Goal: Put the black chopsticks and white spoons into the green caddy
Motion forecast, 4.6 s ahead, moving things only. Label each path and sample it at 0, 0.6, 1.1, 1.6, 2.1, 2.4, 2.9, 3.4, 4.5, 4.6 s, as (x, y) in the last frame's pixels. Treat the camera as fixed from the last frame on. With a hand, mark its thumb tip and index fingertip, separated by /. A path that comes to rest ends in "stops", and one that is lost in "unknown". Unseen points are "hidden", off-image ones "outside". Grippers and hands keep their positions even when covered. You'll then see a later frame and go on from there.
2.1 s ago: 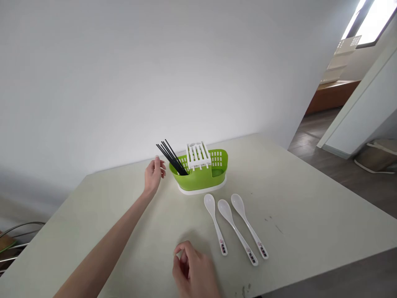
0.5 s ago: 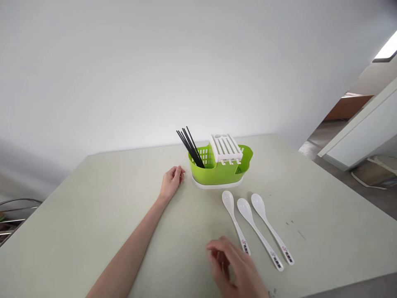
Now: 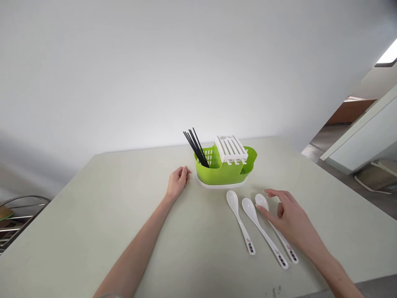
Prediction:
white plastic spoon: (275, 228) (279, 226) (263, 186) (212, 153) (196, 155) stops
right hand: (261, 205)/(265, 195) (262, 202)/(263, 201) (268, 171)/(272, 171) (213, 144)/(214, 144) (195, 155)/(195, 155) (194, 157)/(193, 161) (204, 174)/(197, 166) (253, 198)/(253, 195) (249, 202)/(251, 208) (250, 201)/(252, 208)

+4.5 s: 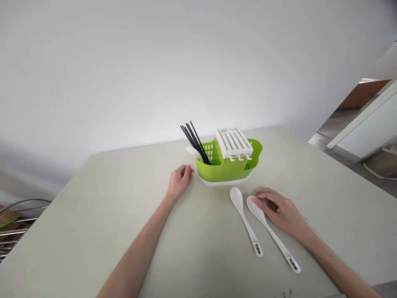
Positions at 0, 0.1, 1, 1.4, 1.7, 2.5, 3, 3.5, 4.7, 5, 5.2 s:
white plastic spoon: (272, 233) (272, 232) (261, 194) (215, 152) (202, 151) (195, 159) (194, 155) stops
white plastic spoon: (246, 221) (246, 221) (246, 221) (246, 221) (246, 221) (246, 221) (246, 221) (246, 221) (236, 223) (228, 198) (225, 172)
right hand: (255, 200)/(257, 205) (256, 199)/(257, 205) (271, 171)/(268, 180) (225, 143)/(226, 141) (207, 147)/(207, 144) (199, 161)/(199, 163) (201, 164)/(203, 161) (226, 181)/(224, 180) (222, 205)/(233, 217) (228, 179)/(238, 194) (236, 162)/(237, 171)

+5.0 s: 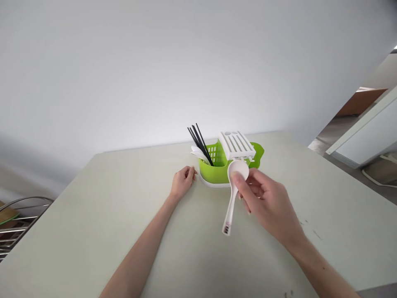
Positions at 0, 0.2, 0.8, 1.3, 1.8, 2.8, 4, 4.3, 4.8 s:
white plastic spoon: (233, 195) (232, 170) (219, 161) (213, 168) (212, 168) (268, 135) stops
green utensil caddy: (228, 161) (228, 161) (228, 161) (228, 161) (228, 161) (228, 161) (231, 160) (244, 152) (272, 141)
right hand: (233, 178)/(242, 193) (242, 162)/(242, 171) (223, 162)/(223, 165) (216, 172)/(216, 166) (213, 174)/(213, 166) (208, 176)/(207, 156) (239, 173)/(246, 174) (251, 164)/(257, 165) (279, 151)/(285, 147)

